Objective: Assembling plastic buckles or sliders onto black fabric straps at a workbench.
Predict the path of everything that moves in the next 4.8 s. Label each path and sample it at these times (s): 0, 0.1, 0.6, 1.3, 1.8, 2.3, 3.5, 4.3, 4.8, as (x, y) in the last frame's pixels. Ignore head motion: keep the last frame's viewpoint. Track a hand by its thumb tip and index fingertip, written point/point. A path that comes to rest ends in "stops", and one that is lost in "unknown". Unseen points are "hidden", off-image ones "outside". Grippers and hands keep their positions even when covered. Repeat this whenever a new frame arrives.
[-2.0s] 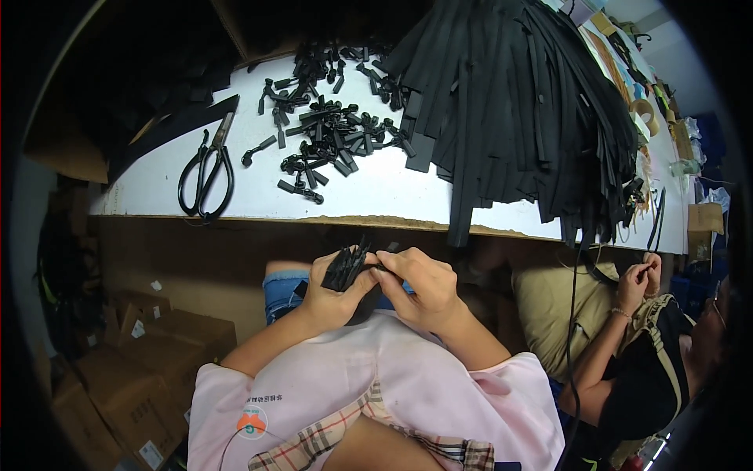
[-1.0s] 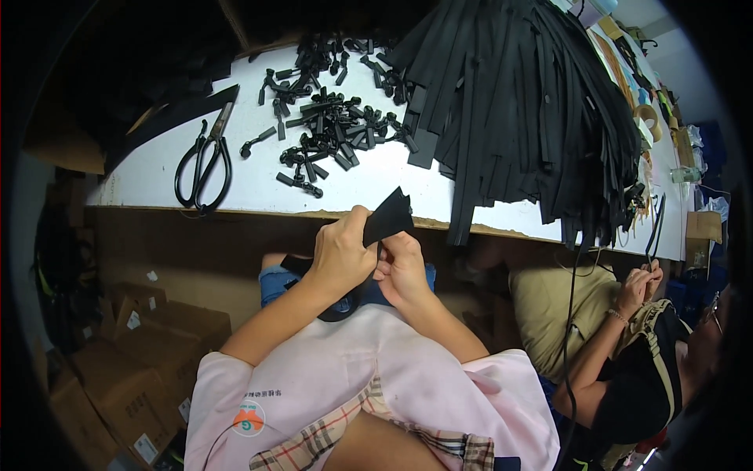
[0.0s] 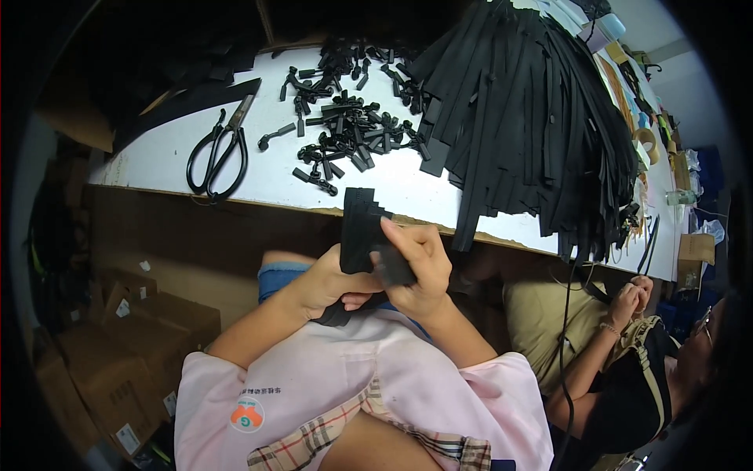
bundle of black fabric straps: (358, 235) (343, 229) (326, 229) (314, 215) (325, 225) (331, 231) (333, 234) (340, 236) (333, 246)
black fabric straps with sliders: (394, 266) (428, 245) (364, 281) (398, 255) (412, 238) (435, 244) (434, 240) (415, 244) (413, 271)
black zipper slider: hidden hidden hidden hidden (411, 122) (385, 222) hidden (380, 261) hidden
left hand: (383, 275)/(382, 271) (383, 263)/(383, 255) (354, 239)/(362, 251) (345, 217)/(352, 235) (371, 239)/(371, 234) (380, 249)/(379, 242) (379, 250)/(380, 242) (370, 265)/(378, 252) (369, 262)/(378, 246)
right hand: (382, 258)/(387, 222) (388, 245)/(393, 238) (372, 271)/(376, 260) (394, 147)/(403, 128) (409, 129)/(419, 126) (399, 249)/(397, 233) (391, 245)/(386, 234) (391, 266)/(395, 267) (383, 260)/(391, 258)

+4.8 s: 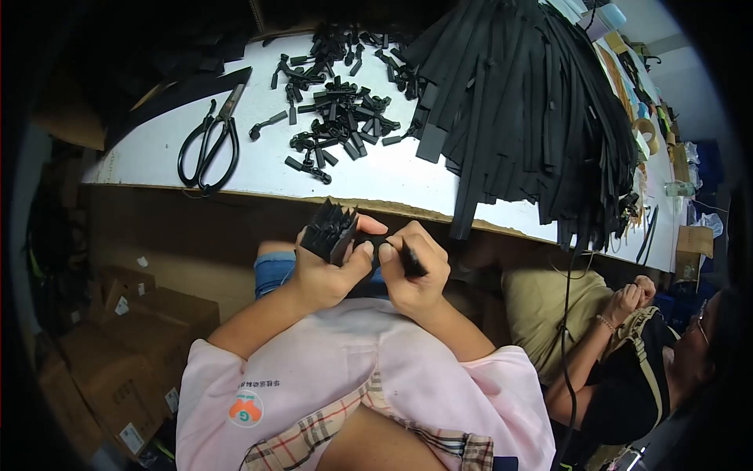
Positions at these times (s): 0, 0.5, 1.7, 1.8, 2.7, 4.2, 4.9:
bundle of black fabric straps: (329, 235) (340, 238) (357, 234) (350, 217) (332, 207) (318, 207) (332, 236)
black fabric straps with sliders: (412, 260) (414, 239) (407, 298) (413, 290) (445, 222) (429, 217) (425, 236)
black zipper slider: (394, 140) (394, 140) (394, 140) (394, 140) hidden (380, 220) (384, 242)
left hand: (367, 251)/(375, 235) (375, 249)/(377, 231) (368, 255)/(387, 266) (366, 229)/(380, 245) (365, 221)/(363, 220) (366, 233)/(369, 207) (376, 255)/(380, 231)
right hand: (382, 250)/(389, 247) (388, 248)/(387, 262) (388, 253)/(387, 241) (383, 254)/(393, 234) (430, 129)/(439, 127) (393, 240)/(391, 239) (391, 254)/(382, 256)

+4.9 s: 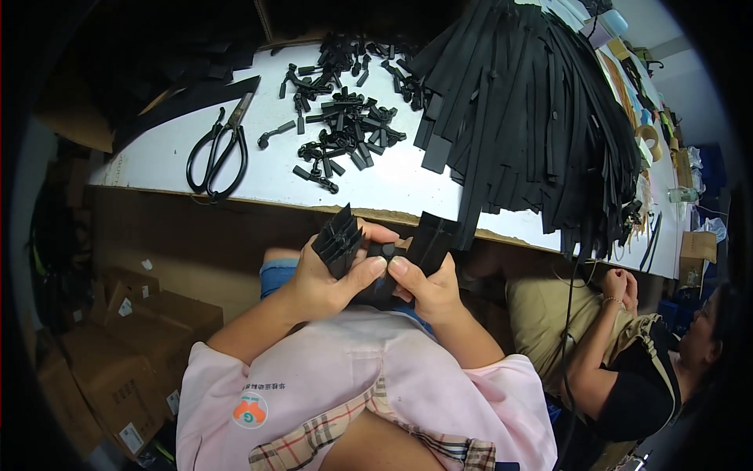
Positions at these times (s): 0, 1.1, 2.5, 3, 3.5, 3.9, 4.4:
bundle of black fabric straps: (338, 245) (355, 233) (334, 226) (323, 223) (334, 223) (328, 233) (324, 228)
black fabric straps with sliders: (428, 245) (368, 283) (431, 237) (436, 215) (406, 229) (409, 241) (430, 270)
black zipper slider: hidden hidden (387, 227) (369, 227) (378, 253) (380, 250) hidden
left hand: (380, 264)/(384, 240) (375, 259)/(377, 260) (383, 246)/(382, 239) (378, 239)/(376, 219) (366, 252)/(376, 237) (374, 258)/(371, 234) (373, 251)/(373, 248)
right hand: (395, 263)/(386, 264) (378, 259)/(377, 228) (410, 245)/(405, 226) (397, 235)/(399, 220) (389, 262)/(395, 256) (386, 261)/(380, 265) (382, 268)/(397, 250)

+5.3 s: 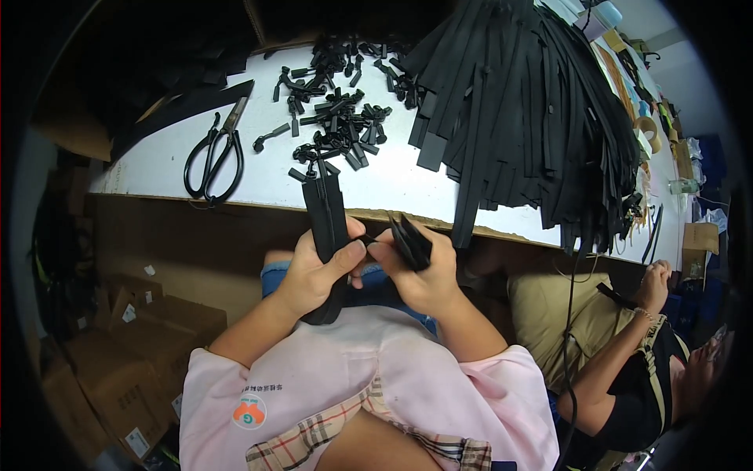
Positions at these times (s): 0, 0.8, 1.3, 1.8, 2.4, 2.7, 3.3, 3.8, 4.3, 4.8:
bundle of black fabric straps: (327, 226) (311, 212) (313, 212) (318, 202) (317, 213) (308, 208) (329, 218) (330, 230) (328, 242) (328, 252)
black fabric straps with sliders: (412, 245) (400, 252) (428, 253) (413, 189) (433, 201) (413, 211) (404, 221) (421, 247) (414, 237) (418, 246)
black zipper slider: hidden hidden hidden (368, 189) (365, 210) (366, 219) (370, 241) hidden hidden hidden
left hand: (363, 246)/(365, 238) (341, 210)/(347, 214) (358, 225)/(361, 221) (366, 218)/(368, 212) (360, 221)/(357, 199) (356, 223)/(356, 202) (360, 242)/(370, 227) (363, 245)/(368, 229) (372, 254)/(373, 232) (373, 256)/(376, 240)
right hand: (383, 261)/(380, 240) (393, 160)/(380, 138) (401, 173)/(403, 158) (378, 198)/(379, 197) (388, 219)/(388, 208) (375, 230)/(376, 227) (383, 246)/(390, 249) (380, 245)/(383, 245) (383, 250)/(377, 254) (381, 258)/(382, 258)

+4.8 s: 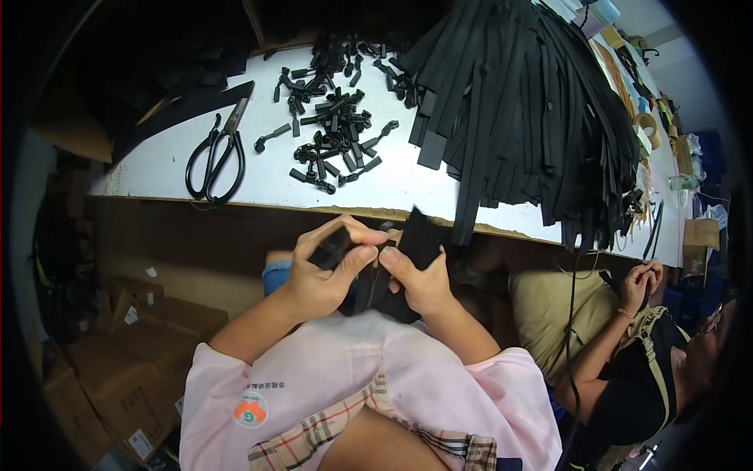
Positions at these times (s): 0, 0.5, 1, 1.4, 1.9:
bundle of black fabric straps: (331, 250) (274, 224) (277, 221) (277, 214) (297, 218)
black fabric straps with sliders: (420, 243) (380, 286) (625, 44) (573, 55) (608, 75)
left hand: (375, 253)/(379, 237) (325, 220)/(321, 217) (287, 209)/(305, 216) (285, 204)/(304, 212) (312, 214)/(328, 229)
right hand: (383, 255)/(384, 255) (346, 306)/(353, 294) unknown

